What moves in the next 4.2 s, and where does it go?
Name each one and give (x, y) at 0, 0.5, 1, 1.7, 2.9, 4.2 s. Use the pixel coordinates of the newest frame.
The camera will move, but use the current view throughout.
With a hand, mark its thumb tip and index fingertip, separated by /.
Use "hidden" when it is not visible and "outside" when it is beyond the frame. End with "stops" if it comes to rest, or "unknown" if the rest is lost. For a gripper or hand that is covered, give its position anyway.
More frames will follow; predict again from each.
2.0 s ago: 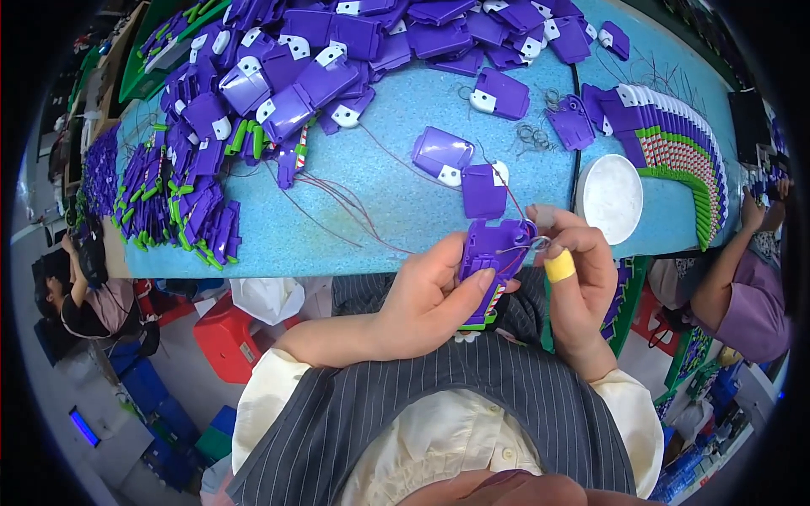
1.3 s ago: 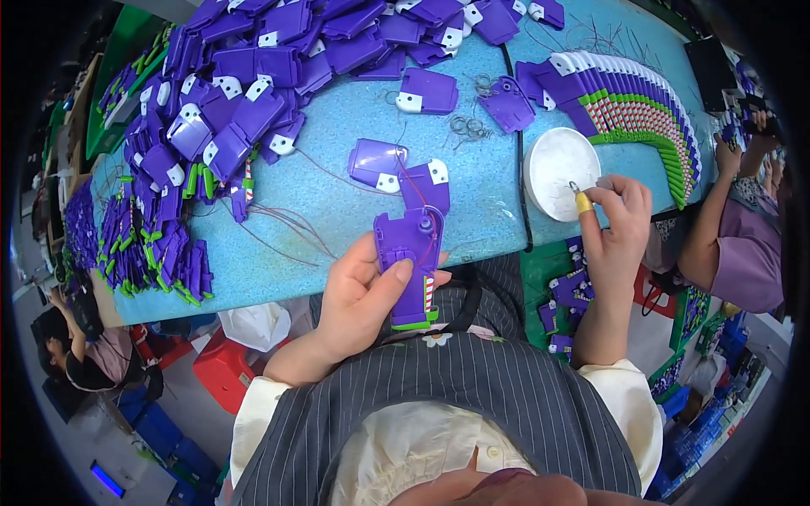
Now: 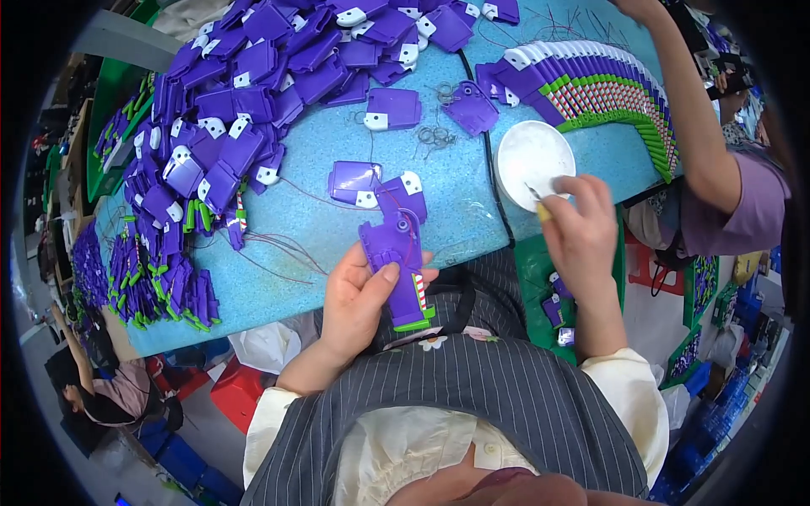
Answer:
purple wing shell with green tip and red wire: (397, 266) (383, 256) (341, 267) (352, 266) (395, 267) (288, 272)
small metal torsion spring: (534, 194) (553, 159) (359, 46) (382, 226) (415, 243) hidden
left hand: (392, 266)/(401, 236) (380, 258)/(389, 229) (336, 266)/(345, 233) (349, 276)/(359, 237) (393, 280)/(408, 248) (285, 278)/(287, 244)
right hand: (559, 210)/(561, 198) (567, 183)/(570, 172) (392, 64)/(375, 60) (407, 234)/(401, 226) (444, 254)/(442, 239) (428, 105)/(422, 96)

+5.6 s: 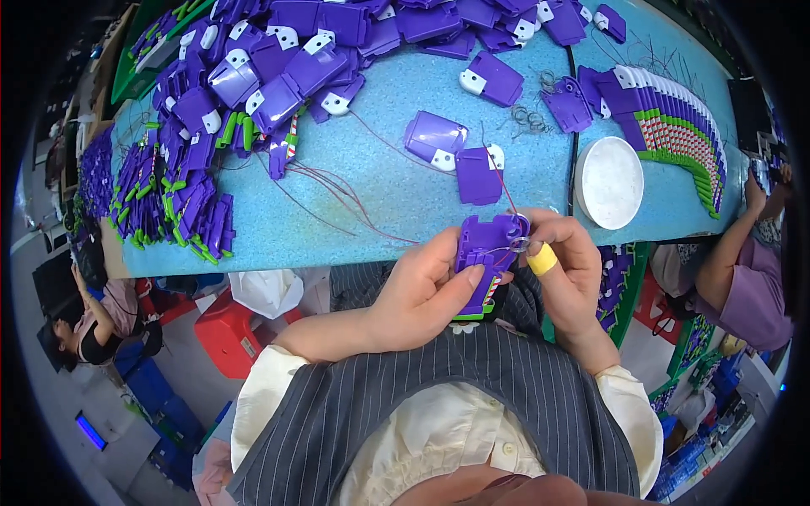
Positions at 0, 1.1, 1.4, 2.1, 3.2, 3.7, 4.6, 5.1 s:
purple wing shell with green tip and red wire: (485, 257) (491, 263) (495, 280) (434, 241) (372, 249) (412, 265) (373, 241) (395, 245)
small metal torsion spring: (518, 244) (526, 250) (526, 266) hidden hidden hidden hidden hidden
purple cover with white corner: (492, 78) (492, 78) (492, 78) (492, 78) (492, 78) (492, 78) (494, 79) (440, 94)
left hand: (478, 271)/(499, 238) (480, 275)/(503, 231) (481, 290)/(505, 260) (427, 247)/(438, 205) (358, 249)/(361, 198) (402, 270)/(401, 217) (361, 250)/(371, 207) (389, 252)/(399, 211)
right hand: (535, 253)/(533, 248) (541, 260)/(541, 251) (544, 269)/(551, 247) (487, 270)/(488, 231) (610, 274)/(603, 267) (573, 267)/(570, 264) (536, 72)/(537, 62) (567, 133)/(567, 119)

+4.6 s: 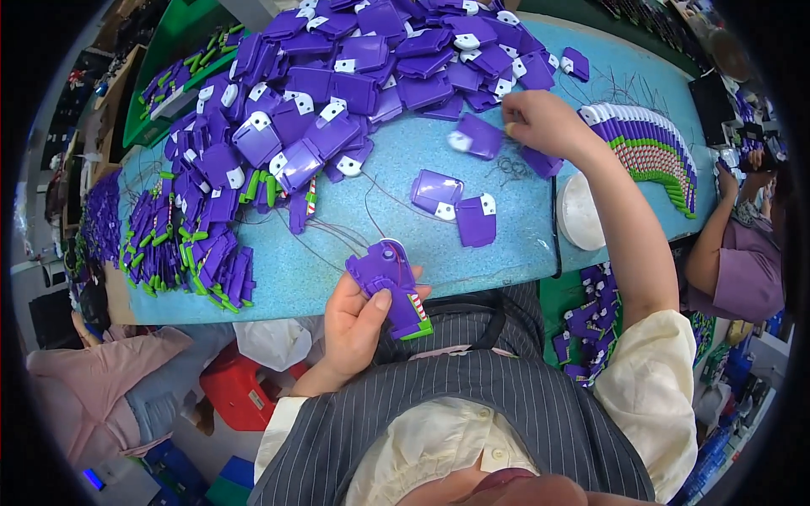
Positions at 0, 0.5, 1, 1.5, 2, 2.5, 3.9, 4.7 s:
purple wing shell with green tip and red wire: (391, 286) (410, 288) (424, 285) (452, 293) (490, 297) (497, 315) (447, 311) (465, 320)
small metal torsion spring: hidden hidden hidden (617, 211) (527, 269) (522, 303) (455, 274) hidden
purple cover with white corner: (476, 220) (476, 220) (476, 220) (476, 220) (476, 220) (476, 220) (472, 221) (470, 293)
purple cover with white corner: (477, 135) (435, 154) stops
left hand: (382, 294)/(386, 257) (406, 294)/(410, 259) (418, 291)/(425, 258) (445, 298)/(458, 264) (488, 307)/(501, 268) (489, 330)/(501, 311) (443, 314)/(450, 279) (470, 317)/(477, 287)
right hand: (511, 123)/(511, 114) (542, 173)/(541, 161) (496, 123)/(513, 131) (630, 223)/(632, 214) (544, 277)/(544, 270) (538, 302)/(545, 283) (486, 238)/(486, 194) (483, 293)/(479, 267)

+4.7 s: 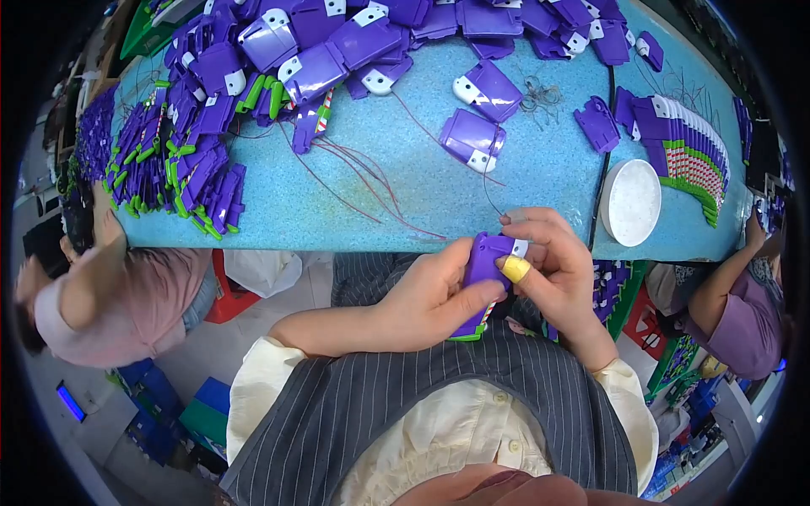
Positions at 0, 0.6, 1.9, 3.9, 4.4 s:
purple wing shell with green tip and red wire: (481, 288) (504, 273) (657, 127) hidden hidden
purple cover with white corner: (495, 261) (511, 267) (660, 114) hidden hidden
purple wing shell with red wire: hidden hidden hidden (219, 178) (393, 174)
left hand: (488, 287)/(502, 254) (500, 286)/(509, 263) (358, 59)/(357, 19) (205, 184)/(204, 165) (382, 187)/(374, 176)
right hand: (508, 263)/(511, 232) (520, 278)/(538, 269) (659, 113)/(675, 112) (338, 81)/(323, 70) (501, 135)/(491, 117)

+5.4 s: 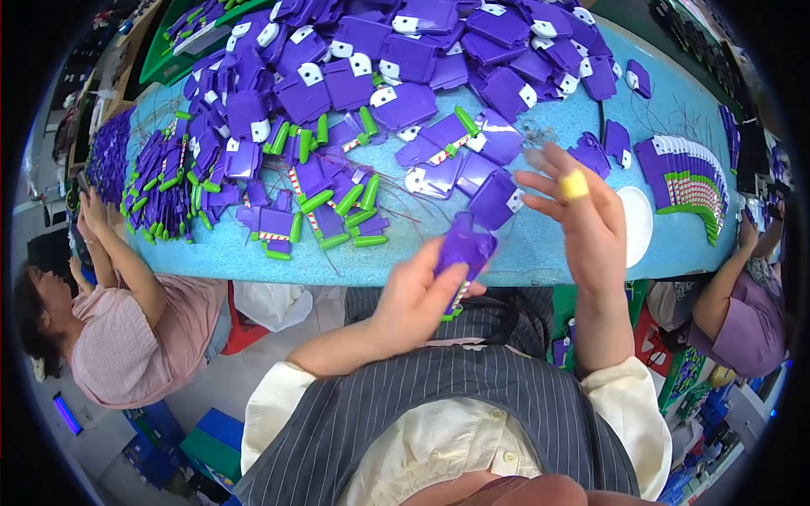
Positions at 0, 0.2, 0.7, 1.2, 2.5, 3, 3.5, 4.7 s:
purple wing shell with red wire: (464, 253) (456, 255) (489, 278) (492, 272) (497, 249) (501, 290) (505, 271) (529, 324)
small metal torsion spring: hidden hidden hidden hidden hidden hidden (638, 211) (552, 319)
left hand: (461, 268)/(471, 247) (461, 276)/(463, 255) (484, 283)/(492, 266) (481, 288)/(493, 262) (491, 272)/(496, 242) (493, 301)/(511, 273) (494, 288)/(511, 255) (507, 340)/(529, 323)
right hand: (571, 182)/(548, 157) (570, 211)/(551, 198) (554, 250)/(549, 234) (521, 270)/(533, 254) (517, 263)/(509, 246) (569, 137)/(571, 126) (653, 224)/(656, 216) (571, 315)/(566, 300)

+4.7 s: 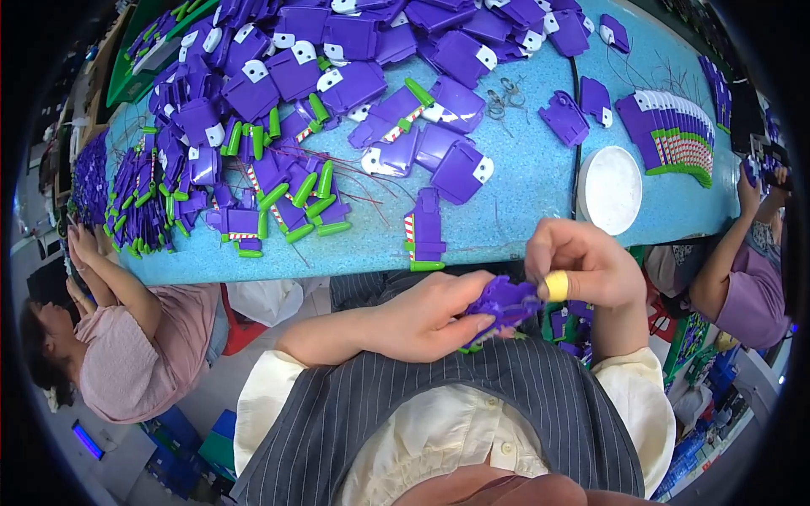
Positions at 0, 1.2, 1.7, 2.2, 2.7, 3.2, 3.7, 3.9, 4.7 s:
purple wing shell with red wire: (504, 304) (496, 273) (505, 266) (470, 235) (617, 196) (653, 125) (643, 131) stops
purple wing tip with stripes and green end: (425, 229) (425, 229) (425, 229) (425, 229) (425, 229) (425, 229) (425, 229) (425, 229) (466, 221)
purple cover with white corner: (462, 172) (506, 256) (509, 258) (472, 223) (619, 182) (648, 116) (639, 119) stops
purple wing shell with red wire: hidden hidden hidden hidden hidden (522, 133) (486, 227) (375, 195) (425, 185)
purple cover with white corner: hidden hidden hidden hidden hidden (538, 135) (501, 226) (513, 199) (517, 183)
left hand: (484, 321)/(508, 301) (494, 289)/(502, 259) (500, 282)/(507, 257) (465, 234)/(471, 217) (528, 197)/(493, 141) (498, 146)/(504, 116) (462, 245)/(476, 204) (361, 207)/(372, 185) (421, 206)/(438, 172)
right hand: (549, 291)/(545, 274) (519, 249)/(527, 215) (514, 280)/(534, 256) (493, 265)/(494, 257) (620, 205)/(636, 177) (648, 123)/(668, 104) (492, 260)/(517, 181) (500, 237)/(526, 165) (482, 233)/(479, 213)

